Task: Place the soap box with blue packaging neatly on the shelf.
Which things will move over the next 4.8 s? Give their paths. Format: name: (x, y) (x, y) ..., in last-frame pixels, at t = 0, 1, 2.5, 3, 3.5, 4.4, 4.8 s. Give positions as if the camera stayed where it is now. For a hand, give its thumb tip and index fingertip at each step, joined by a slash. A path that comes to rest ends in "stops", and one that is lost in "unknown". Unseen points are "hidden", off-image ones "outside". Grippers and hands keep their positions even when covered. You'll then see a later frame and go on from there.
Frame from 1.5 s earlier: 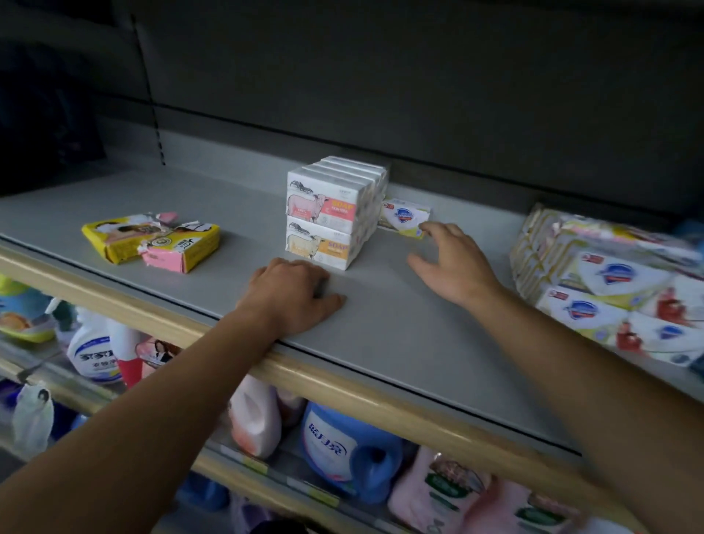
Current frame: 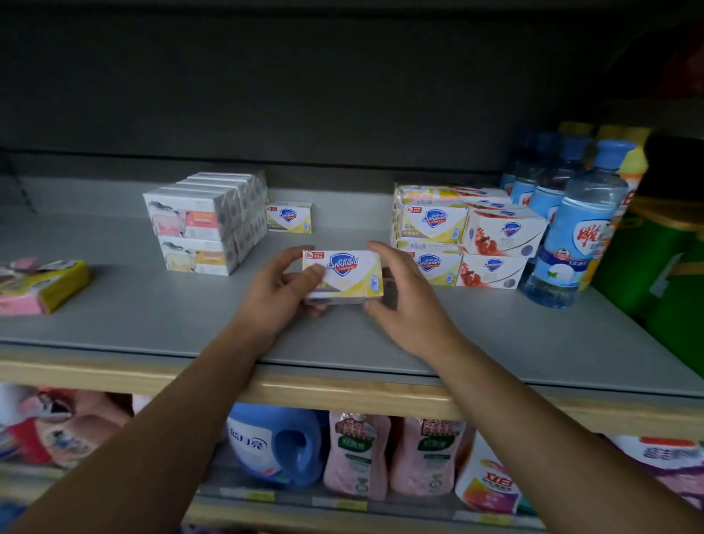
white and yellow Safeguard soap box: (342, 273) (350, 272) (295, 277) (300, 240) (300, 221) (285, 223) (285, 223)
white and yellow Safeguard soap box: (432, 265) (432, 265) (432, 265) (432, 265) (432, 265) (412, 263) (374, 273)
left hand: (318, 265)/(321, 255) (322, 267)/(323, 248) (288, 281)/(290, 253) (307, 256)/(290, 219) (308, 235)/(286, 207) (357, 285)/(349, 266) (352, 278)/(350, 261)
right hand: (363, 303)/(366, 247) (375, 281)/(383, 245) (348, 314)/(352, 287) (347, 314)/(351, 285) (346, 313)/(348, 282) (414, 272)/(419, 242) (386, 277)/(375, 247)

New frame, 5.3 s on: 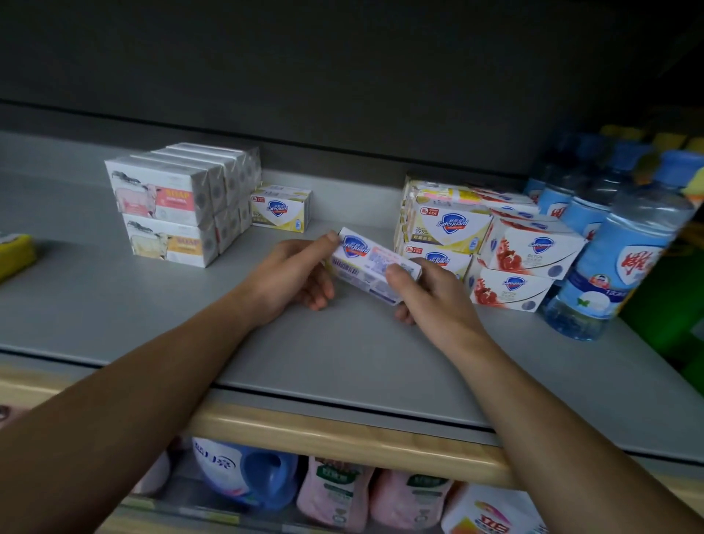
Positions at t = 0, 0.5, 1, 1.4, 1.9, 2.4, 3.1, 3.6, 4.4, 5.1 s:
white and yellow Safeguard soap box: (373, 265) (367, 267) (373, 263) (368, 268) (370, 285) (369, 285) (281, 240) (266, 216) (272, 216) (272, 216)
white and yellow Safeguard soap box: (449, 226) (449, 226) (449, 226) (449, 226) (449, 226) (449, 226) (449, 226) (449, 226) (436, 223) (388, 239)
left hand: (337, 229)/(342, 266) (330, 227)/(343, 261) (348, 274)/(353, 246) (345, 277)/(347, 252) (346, 282)/(345, 251) (321, 285)/(318, 257) (201, 306)/(204, 294) (213, 308)/(212, 291) (295, 299)/(294, 283) (311, 304)/(304, 290)
right hand: (386, 269)/(387, 280) (378, 277)/(388, 257) (386, 284)/(391, 254) (385, 294)/(383, 255) (392, 270)/(398, 254) (394, 285)/(387, 262) (275, 269)/(292, 216) (251, 238)/(276, 195) (414, 227)/(425, 189) (385, 248)/(390, 210)

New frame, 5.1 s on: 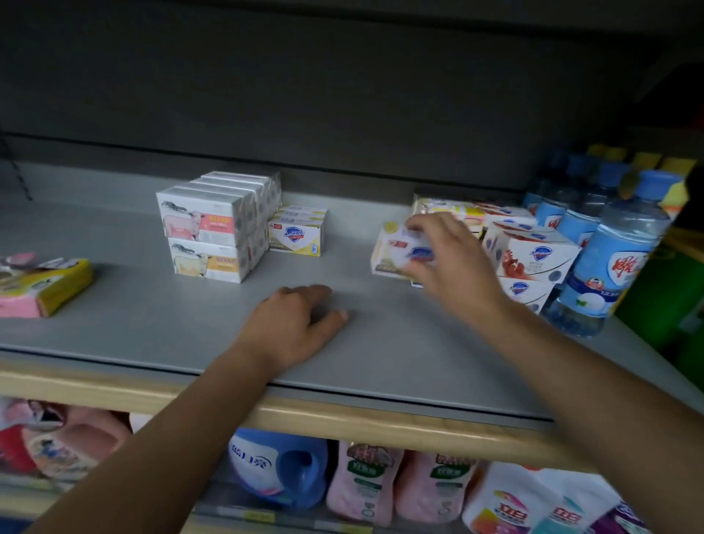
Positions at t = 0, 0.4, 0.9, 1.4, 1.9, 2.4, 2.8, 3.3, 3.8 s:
white and yellow Safeguard soap box: (405, 252) (334, 297) (337, 286) (341, 283) (338, 289) (337, 288) (335, 286) (325, 302) (306, 262)
left hand: (345, 312)/(332, 300) (318, 291)/(313, 285) (300, 255)/(304, 302) (312, 275)/(315, 272) (310, 292)/(313, 268) (310, 287)/(308, 274) (309, 278)/(309, 263) (322, 301)/(321, 278) (318, 282)/(298, 238)
right hand: (405, 261)/(407, 228) (330, 325)/(339, 269) (364, 273)/(356, 295) (369, 276)/(357, 269) (358, 297)/(366, 264) (356, 307)/(366, 277) (355, 294)/(364, 273) (355, 306)/(356, 280) (386, 312)/(389, 288)

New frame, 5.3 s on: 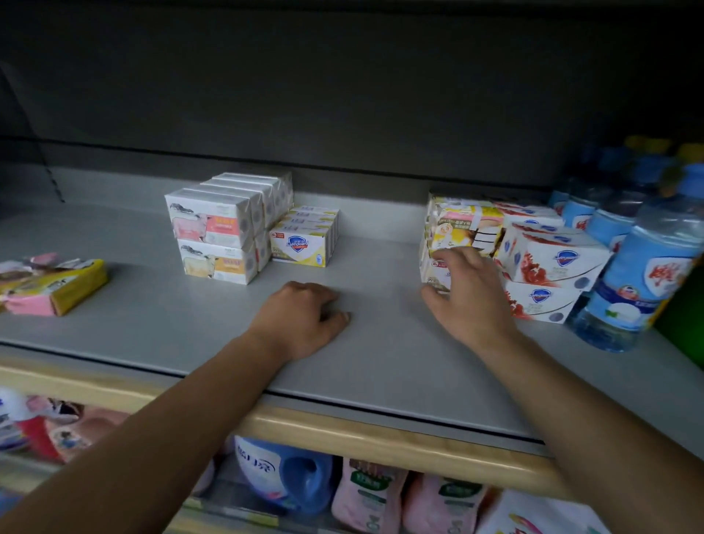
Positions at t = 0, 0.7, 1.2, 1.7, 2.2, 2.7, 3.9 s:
white and yellow Safeguard soap box: (442, 272) (387, 292) (341, 283) (348, 284) (350, 282) (351, 281) (336, 294)
left hand: (348, 311)/(334, 301) (345, 299)/(336, 276) (321, 265)/(323, 275) (313, 246)/(321, 296) (312, 246)/(322, 300) (325, 275)/(323, 258) (326, 280)/(327, 264)
right hand: (426, 283)/(437, 254) (389, 293)/(378, 266) (362, 314)/(358, 255) (379, 262)/(367, 297) (379, 260)/(365, 290) (369, 290)/(384, 263) (358, 299)/(366, 270)

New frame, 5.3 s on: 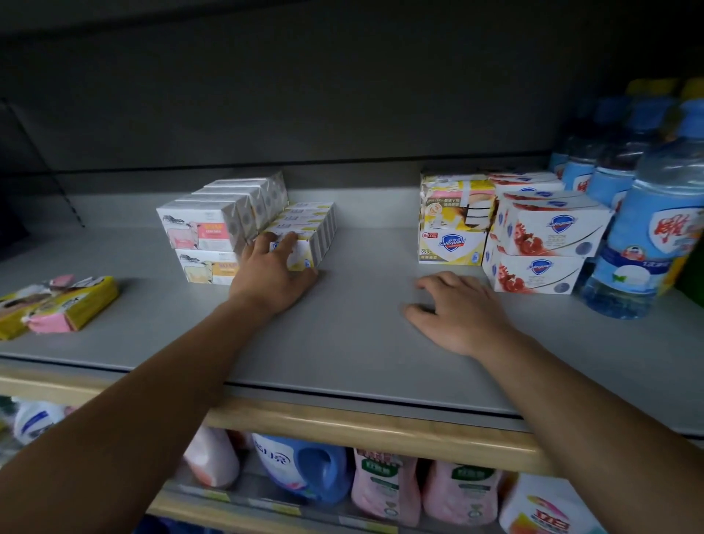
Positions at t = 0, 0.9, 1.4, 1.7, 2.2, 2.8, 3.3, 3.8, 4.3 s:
crumpled yellow and pink soap box: (459, 205) (439, 200) (427, 190) (344, 271) (343, 272) (330, 277) (333, 282) (333, 276) (180, 299)
left hand: (313, 270)/(290, 233) (334, 304)/(325, 296) (331, 302)/(328, 283) (336, 292)/(327, 263) (326, 291)/(326, 261) (298, 249)/(310, 262) (297, 247)/(315, 255) (321, 289)/(321, 267) (167, 298)/(167, 295)
right hand: (407, 302)/(414, 278) (433, 211)/(437, 171) (427, 197)/(420, 169) (345, 287)/(339, 247) (363, 288)/(359, 263) (346, 291)/(353, 255) (359, 259)/(355, 271) (358, 291)/(351, 249) (251, 324)/(271, 290)

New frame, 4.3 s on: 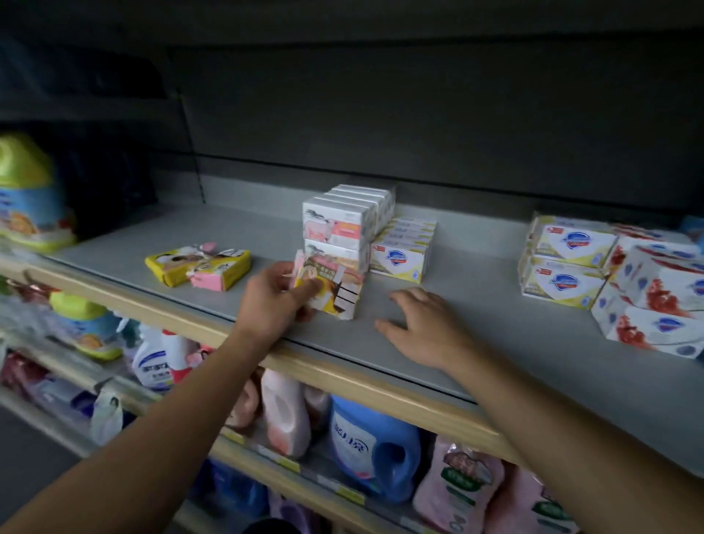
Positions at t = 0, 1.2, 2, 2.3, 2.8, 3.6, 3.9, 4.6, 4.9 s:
crumpled yellow and pink soap box: (328, 284) (217, 246) (230, 251) stops
white and yellow Safeguard soap box: (562, 284) (562, 284) (562, 284) (546, 277) (513, 296) (470, 293) (486, 299) (483, 290) (482, 295)
left hand: (316, 282)/(313, 278) (239, 258)/(221, 239) (479, 330)/(460, 314) (480, 329)/(459, 322) (471, 320)/(457, 294) (448, 277)/(447, 272) (457, 270)/(444, 316) (458, 298)/(453, 264) (455, 304)/(457, 270)
right hand: (376, 319)/(390, 292) (360, 323)/(366, 302) (534, 301)/(543, 275) (532, 290)/(549, 260) (525, 295)/(509, 269) (486, 319)/(496, 265) (518, 285)/(500, 303) (504, 301)/(511, 281) (496, 312)/(508, 285)

